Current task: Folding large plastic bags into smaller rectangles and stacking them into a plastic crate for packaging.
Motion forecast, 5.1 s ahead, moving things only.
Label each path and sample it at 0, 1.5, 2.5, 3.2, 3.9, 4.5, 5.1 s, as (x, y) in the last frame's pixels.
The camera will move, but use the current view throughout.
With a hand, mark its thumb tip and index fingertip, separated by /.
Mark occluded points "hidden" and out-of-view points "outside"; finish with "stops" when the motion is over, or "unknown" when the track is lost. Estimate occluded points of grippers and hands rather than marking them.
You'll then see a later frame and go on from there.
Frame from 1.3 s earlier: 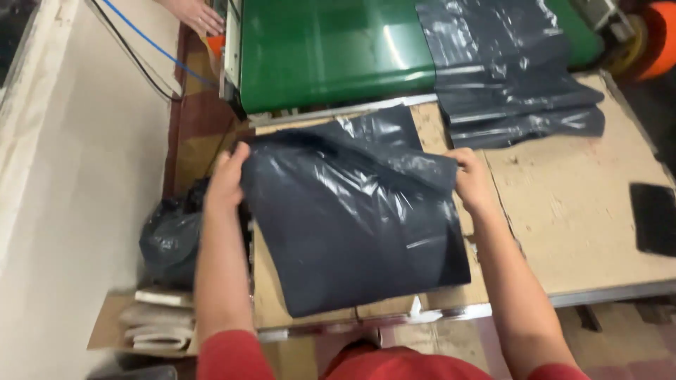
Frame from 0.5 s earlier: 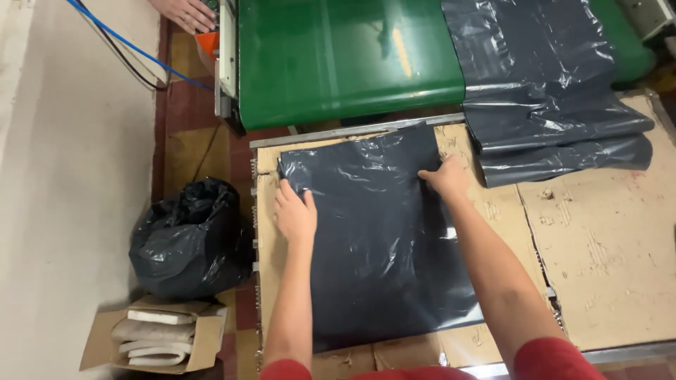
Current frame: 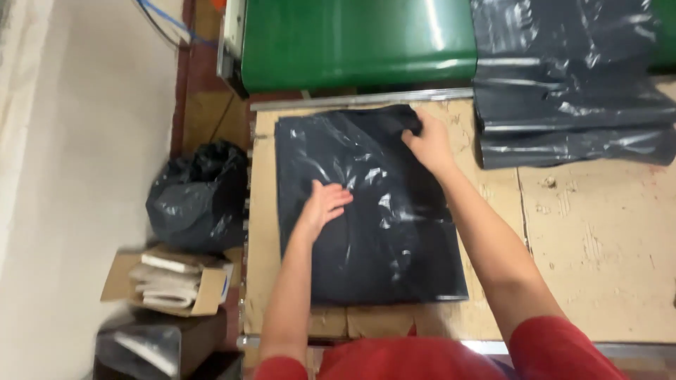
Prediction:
black plastic bag: (368, 206) (373, 254) (348, 257) (353, 259) stops
black plastic bag: (570, 79) (570, 79) (570, 79) (643, 76) outside (556, 175) (593, 172)
left hand: (314, 183)/(341, 187) (315, 314)/(312, 310) (383, 212)/(373, 203) (488, 173)/(481, 166) (488, 373)/(521, 369) (465, 150)/(452, 151) (451, 238)/(436, 238)
right hand: (407, 137)/(408, 121) (348, 326)/(345, 285) (618, 219)/(625, 214) (664, 174)/(667, 167) outside (606, 154)/(614, 151) (643, 271)/(656, 265)

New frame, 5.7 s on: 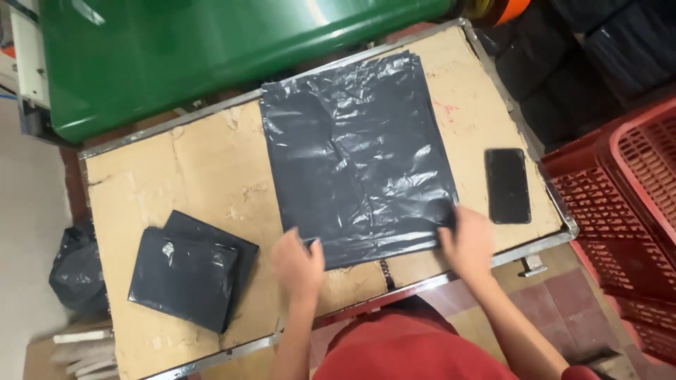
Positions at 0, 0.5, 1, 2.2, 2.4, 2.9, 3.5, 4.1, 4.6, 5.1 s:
black plastic bag: (192, 272) (192, 272) (192, 272) (192, 272) (192, 272) (192, 272) (192, 272) (188, 275) (216, 261) (190, 280)
black plastic bag: (357, 161) (361, 162) (366, 177) (372, 216) (365, 213) (379, 229) (413, 211) (382, 223) (361, 236) (198, 262)
left hand: (316, 241)/(298, 231) (369, 212)/(356, 183) (286, 151)/(325, 155) (359, 202)/(344, 176) (330, 233)/(299, 204) (375, 273)/(371, 273) (365, 198)/(351, 200) (184, 251)/(177, 250) (154, 257)/(148, 256) (112, 274)/(128, 264)
right hand: (441, 229)/(452, 207) (395, 104)/(398, 75) (392, 109)/(393, 101) (353, 203)/(360, 169) (404, 185)/(420, 153) (380, 298)/(373, 283) (443, 241)/(433, 247) (410, 200)/(418, 201) (392, 221)/(404, 222) (228, 231)/(232, 233)

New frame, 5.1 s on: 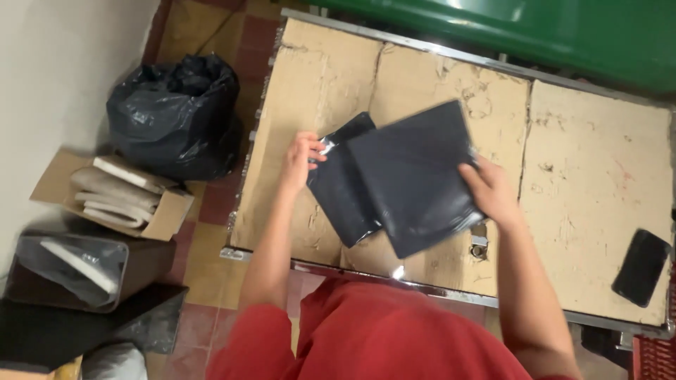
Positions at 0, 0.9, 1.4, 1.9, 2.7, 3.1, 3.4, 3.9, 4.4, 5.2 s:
black plastic bag: (417, 177) (365, 167) (367, 173) (392, 204) outside outside outside outside stops
left hand: (308, 139)/(314, 138) (349, 165)/(327, 135) (356, 144)/(335, 124) (416, 174)/(417, 159) outside (592, 270)/(583, 242) (551, 268)/(543, 243) (589, 267)/(575, 247) (515, 274)/(503, 257) (380, 219)/(374, 206)
right hand: (464, 167)/(460, 169) (336, 241)/(331, 210) (338, 247)/(334, 209) (429, 203)/(461, 167) outside outside outside outside (630, 253)/(675, 255) (640, 270)/outside

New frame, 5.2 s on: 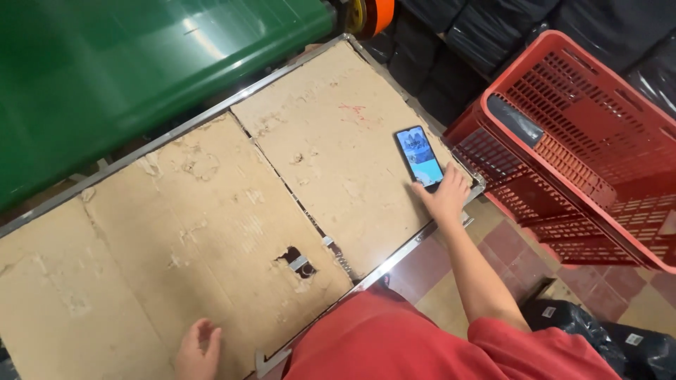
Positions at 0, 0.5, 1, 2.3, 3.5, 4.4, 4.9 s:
black plastic bag: hidden hidden hidden (5, 96) (118, 258) (126, 267) (109, 289)
black plastic bag: hidden hidden hidden (224, 7) (277, 76) stops
left hand: (217, 329)/(208, 320) (187, 292)/(172, 288) (158, 277)/(157, 275) (63, 186)/(80, 196) (152, 326)/(141, 324) (248, 368)/(208, 357) outside
right hand: (410, 181)/(446, 162) (330, 221)/(340, 191) (318, 203)/(327, 191) (269, 90)/(268, 96) (253, 295)/(262, 279) (264, 284)/(269, 284) (219, 313)/(196, 307)

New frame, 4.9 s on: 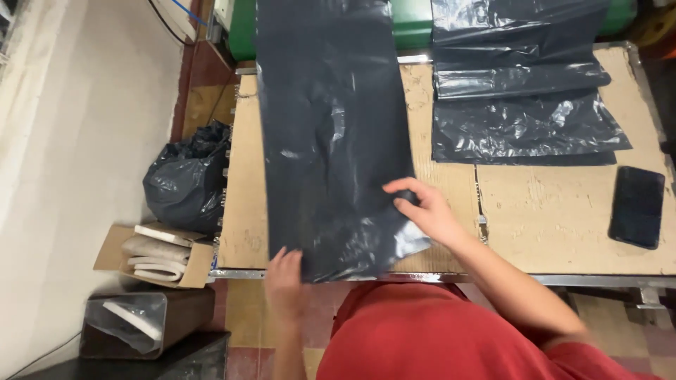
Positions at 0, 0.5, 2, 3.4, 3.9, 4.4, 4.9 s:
black plastic bag: (336, 137) (358, 171) (357, 137) (354, 168) (354, 192) (325, 200) (319, 193)
black plastic bag: (523, 79) (523, 79) (523, 79) (523, 79) (523, 79) (523, 79) (536, 28)
left hand: (304, 266)/(300, 251) (266, 274)/(268, 235) (280, 102)/(322, 114) (316, 223)/(309, 214) (309, 197)/(322, 202) (300, 179)/(287, 168) (504, 124)/(501, 123)
right hand: (398, 202)/(388, 186) (493, 195)/(483, 189) (391, 77)/(391, 62) (364, 185)/(362, 156) (394, 221)/(389, 225) (528, 156)/(531, 151) (559, 122)/(592, 119)

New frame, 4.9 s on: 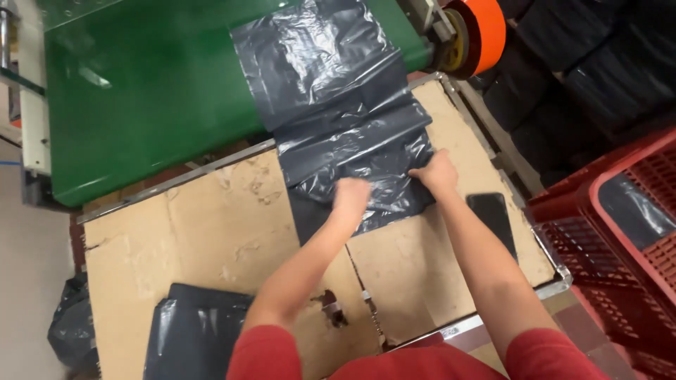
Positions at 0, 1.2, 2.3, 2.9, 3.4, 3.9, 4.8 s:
black plastic bag: (338, 116) (351, 120) (363, 208) (363, 203) (359, 201) (361, 201) (382, 233)
left hand: (362, 192)/(360, 191) (328, 226)/(326, 228) (247, 152)/(265, 166) (320, 184)/(308, 172) (353, 194)/(339, 176) (354, 189)/(338, 167) (279, 191)/(319, 186)
right hand: (410, 174)/(436, 161) (337, 270)/(333, 254) (393, 127)/(413, 128) (376, 154)/(381, 143) (342, 177)/(340, 168) (338, 194)/(329, 167) (410, 181)/(410, 180)

